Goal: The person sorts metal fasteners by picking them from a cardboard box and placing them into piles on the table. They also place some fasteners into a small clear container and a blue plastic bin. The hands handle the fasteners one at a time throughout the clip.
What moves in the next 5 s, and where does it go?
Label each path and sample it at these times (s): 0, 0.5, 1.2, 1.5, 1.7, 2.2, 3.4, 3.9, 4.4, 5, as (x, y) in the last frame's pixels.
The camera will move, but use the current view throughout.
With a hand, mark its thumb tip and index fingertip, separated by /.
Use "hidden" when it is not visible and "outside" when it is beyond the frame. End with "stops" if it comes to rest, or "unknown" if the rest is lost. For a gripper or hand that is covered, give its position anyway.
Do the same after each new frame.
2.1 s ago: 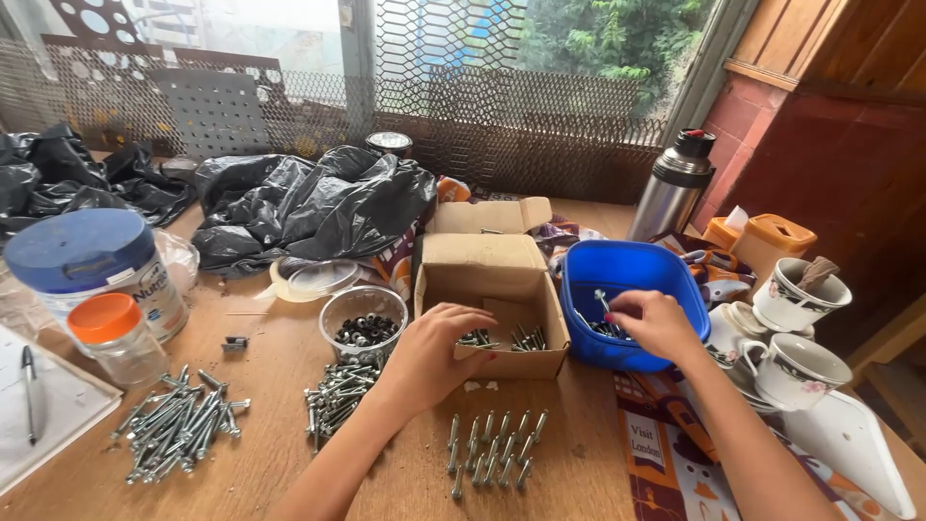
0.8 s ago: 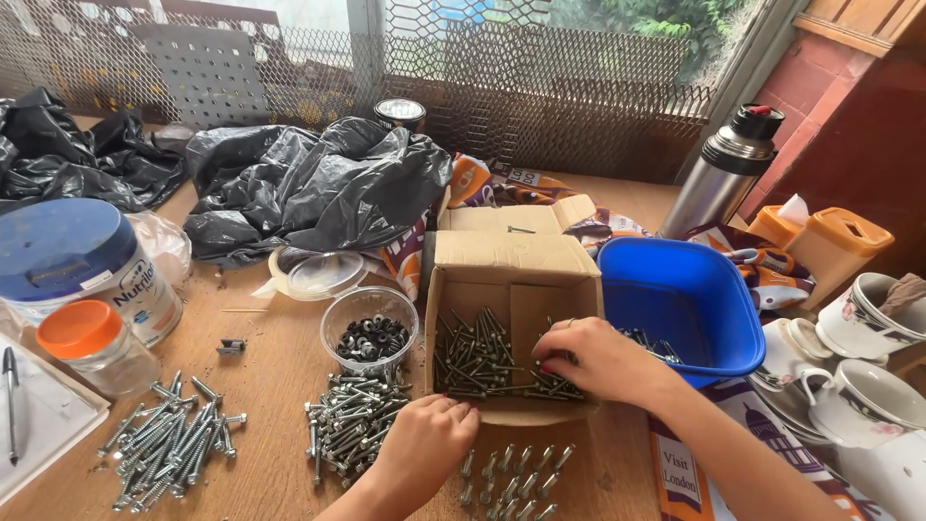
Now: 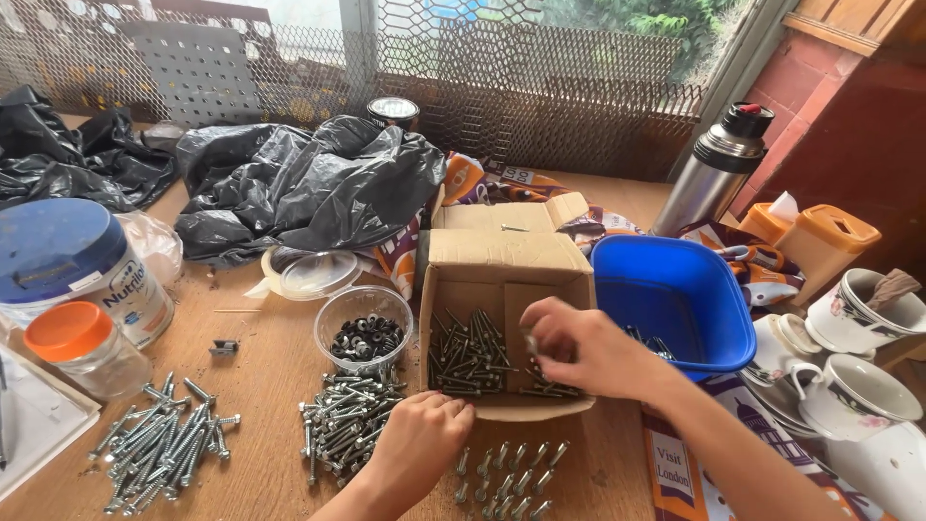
open cardboard box: (508, 324) (508, 324) (511, 326) (510, 328) (513, 325) (512, 324) (501, 305) stops
thick silver bolt: (531, 347) (588, 460) (571, 497) stops
thick silver bolt: hidden hidden hidden hidden hidden hidden (483, 331) (546, 406) (605, 437) (593, 450)
left hand: (450, 422)/(461, 421) (448, 421)/(460, 425) (462, 423)/(468, 422) (459, 432)/(457, 439) (460, 429)/(457, 438) (464, 426)/(472, 415) (504, 358)/(507, 352) (535, 412)/(532, 406) (467, 335)/(486, 343) (469, 325)/(472, 328)
right hand: (543, 365)/(525, 330) (598, 471)/(591, 464) (572, 453)/(562, 436) (495, 371)/(484, 360) (469, 361)/(446, 343) (441, 339)/(439, 324) (525, 380)/(522, 365) (570, 418)/(561, 410) (625, 422)/(611, 432) (618, 429)/(605, 440)

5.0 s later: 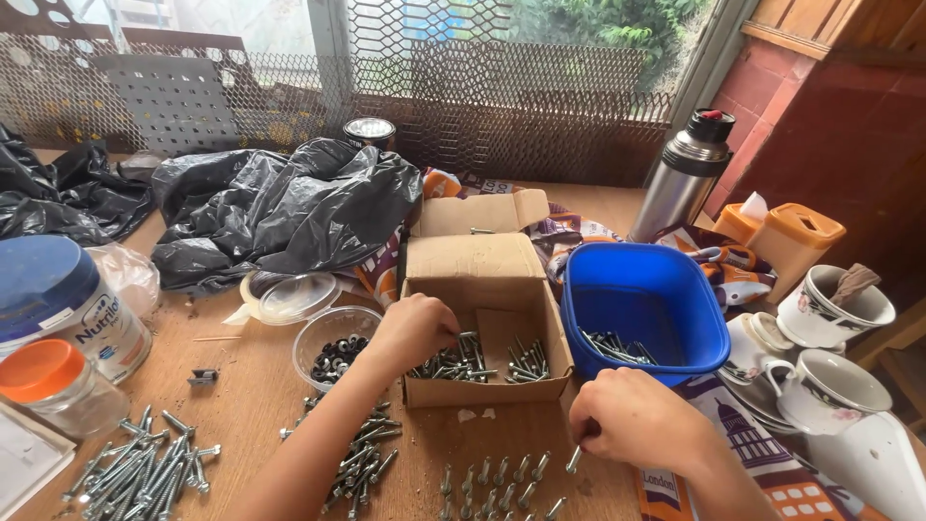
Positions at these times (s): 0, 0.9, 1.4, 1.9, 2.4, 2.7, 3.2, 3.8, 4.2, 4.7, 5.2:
thick silver bolt: (574, 459) (558, 473) stops
silver screw: (463, 336) (295, 440) hidden hidden hidden hidden hidden hidden hidden hidden hidden
silver screw: hidden hidden hidden hidden hidden (456, 336) (282, 436) hidden hidden hidden hidden
silver screw: hidden hidden hidden hidden hidden hidden hidden hidden hidden (463, 344) (394, 422)
left hand: (448, 339)/(452, 342) (316, 441)/(319, 428) (403, 397)/(408, 399) (453, 319)/(462, 327) (444, 332)/(449, 331) (438, 344)/(443, 341) (310, 439)/(309, 422) (316, 439)/(318, 432) (314, 442)/(319, 432) (321, 441)/(326, 420) (397, 434)/(403, 421)
right hand: (597, 436)/(585, 448) (572, 458)/(583, 449) (586, 398)/(587, 380) (601, 402)/(597, 381) (593, 412)/(594, 387) (593, 414)/(590, 393) (521, 341)/(524, 344) (515, 335)/(525, 332) (511, 341)/(509, 325) (475, 334)/(467, 333) (409, 429)/(399, 424)

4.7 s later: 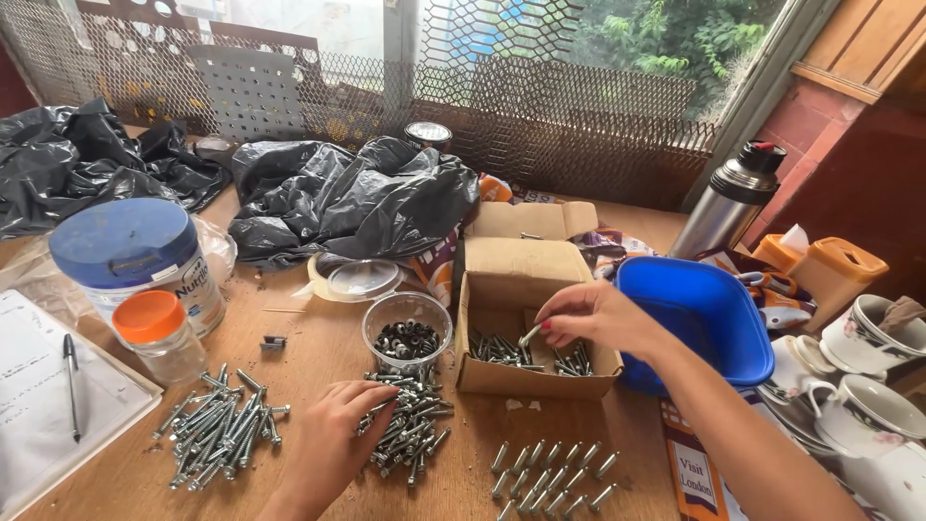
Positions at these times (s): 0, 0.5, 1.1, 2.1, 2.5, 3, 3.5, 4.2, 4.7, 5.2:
silver screw: (531, 334) (475, 394) (381, 395) hidden hidden hidden hidden hidden hidden hidden
silver screw: hidden hidden hidden (495, 347) (426, 374) hidden hidden hidden hidden hidden
silver screw: hidden hidden hidden hidden hidden hidden (508, 329) (451, 381) (427, 375) hidden
left hand: (395, 410)/(399, 391) (475, 406)/(480, 395) (396, 399)/(396, 394) (423, 384)/(418, 363) (417, 384)/(417, 371) (399, 389)/(396, 385) (402, 378)/(395, 370) (456, 402)/(447, 368) (424, 388)/(424, 376) (413, 402)/(409, 395)
right hand: (544, 325)/(534, 324) (493, 400)/(483, 395) (555, 381)/(552, 369) (512, 358)/(516, 352) (445, 377)/(447, 367) (516, 334)/(522, 331) (513, 333)/(524, 337) (458, 375)/(453, 372) (479, 322)/(475, 321) (491, 328)/(493, 321)

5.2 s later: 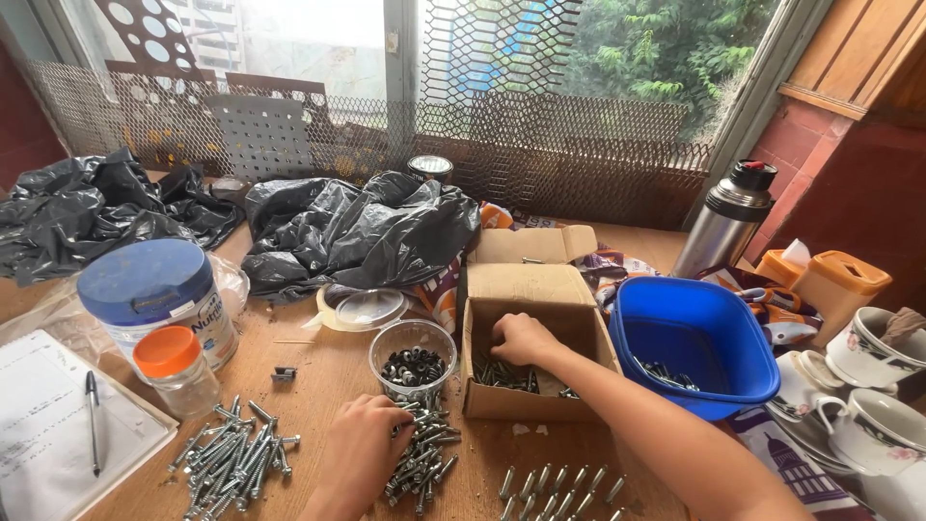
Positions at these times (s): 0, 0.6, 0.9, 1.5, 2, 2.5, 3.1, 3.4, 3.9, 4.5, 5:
silver screw: hidden (493, 337) (493, 339) (433, 396) hidden hidden hidden hidden hidden hidden hidden
long silver bolt: hidden hidden hidden hidden hidden hidden hidden (535, 370) (497, 362) (426, 402) (410, 400)
silver screw: hidden hidden hidden hidden hidden hidden hidden hidden (513, 351) (466, 386) (437, 407)
left hand: (416, 429)/(412, 422) (399, 419)/(400, 423) (420, 412)/(412, 403) (434, 411)/(437, 395) (380, 436)/(398, 431) (392, 443)/(405, 429) (422, 425)/(409, 410) (426, 421)/(416, 410) (449, 430)/(451, 405) (420, 395)/(423, 381) (415, 392)/(409, 375)
right hand: (493, 352)/(495, 345) (493, 330)/(498, 337) (496, 333)/(494, 336) (435, 396)/(432, 393) (519, 370)/(518, 363) (542, 397)/(540, 395) (540, 400)/(536, 397) (543, 380)/(552, 383) (519, 374)/(515, 372) (464, 406)/(460, 404) (441, 423)/(430, 414)

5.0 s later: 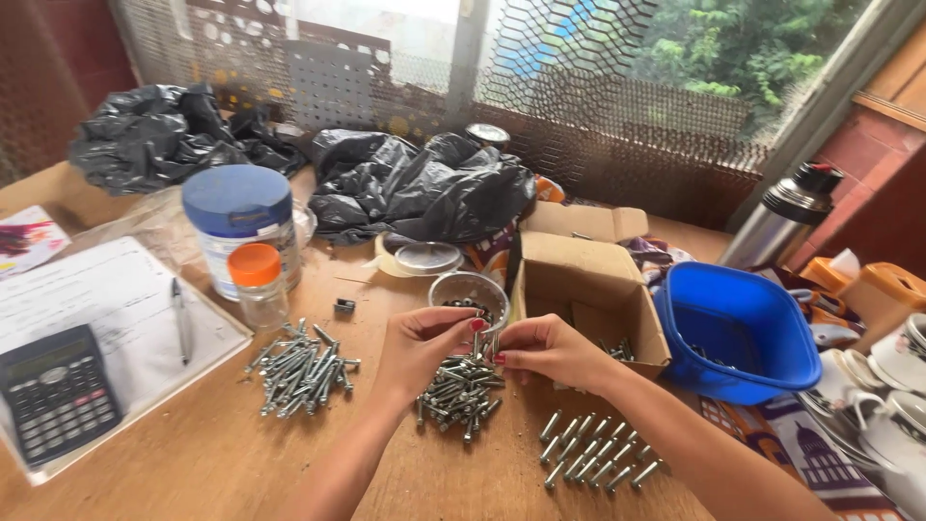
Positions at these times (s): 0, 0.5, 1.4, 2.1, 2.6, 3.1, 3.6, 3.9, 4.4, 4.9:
long silver bolt: (476, 333) (309, 329) hidden hidden hidden hidden hidden hidden hidden hidden
silver screw: (495, 346) (459, 340) hidden hidden hidden hidden hidden hidden hidden hidden
silver screw: hidden hidden hidden (592, 311) (509, 338) hidden hidden hidden hidden hidden
silver screw: hidden hidden hidden hidden hidden hidden hidden (556, 309) (530, 314) hidden
left hand: (484, 325)/(475, 311) (310, 342)/(307, 325) (456, 323)/(456, 303) (572, 312)/(572, 301) (500, 334)/(507, 334) (436, 348)/(440, 346) (476, 334)/(475, 320) (486, 306)/(491, 301) (536, 297)/(541, 288) (460, 346)/(466, 351)
right hand: (498, 360)/(487, 352) (464, 347)/(463, 343) (600, 359)/(593, 346) (599, 308)/(586, 300) (589, 323)/(581, 306) (588, 331)/(580, 321) (561, 338)/(553, 330) (571, 316)/(566, 308) (532, 325)/(521, 316) (555, 307)/(547, 305)

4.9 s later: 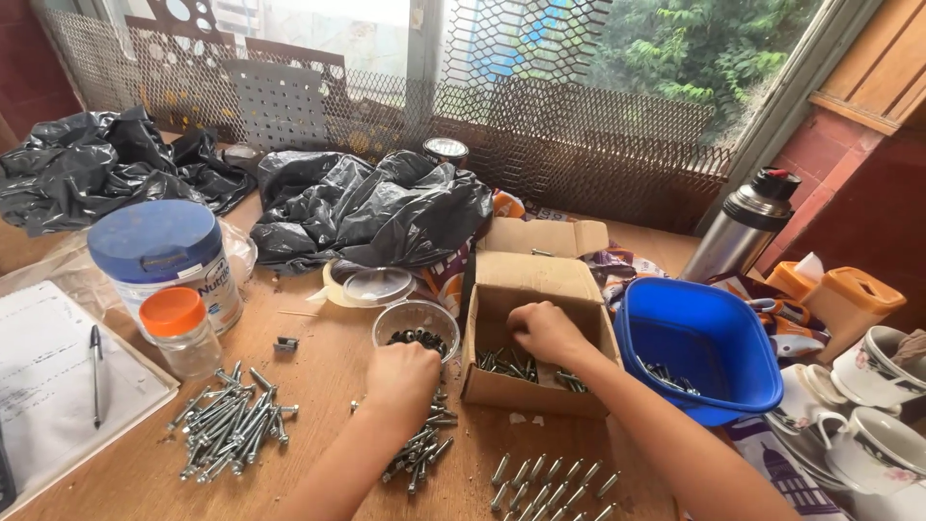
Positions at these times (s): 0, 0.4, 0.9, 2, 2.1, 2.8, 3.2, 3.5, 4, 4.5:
long silver bolt: hidden hidden hidden hidden hidden (514, 353) (488, 376) (399, 384) hidden hidden
left hand: (413, 381)/(419, 387) (406, 396)/(423, 398) (480, 359)/(476, 355) (384, 402)/(386, 410) (387, 400)/(395, 404) (506, 378)/(513, 367) (475, 398)/(486, 388) (405, 396)/(414, 375) (238, 412)/(224, 425) (279, 401)/(275, 395)
right hand: (515, 332)/(507, 329) (509, 356)/(513, 347) (498, 355)/(494, 349) (520, 352)/(520, 334) (518, 351)/(520, 334) (521, 355)/(522, 342) (504, 375)/(504, 365) (501, 348)/(492, 343) (511, 347)/(495, 342) (517, 337)/(504, 330)

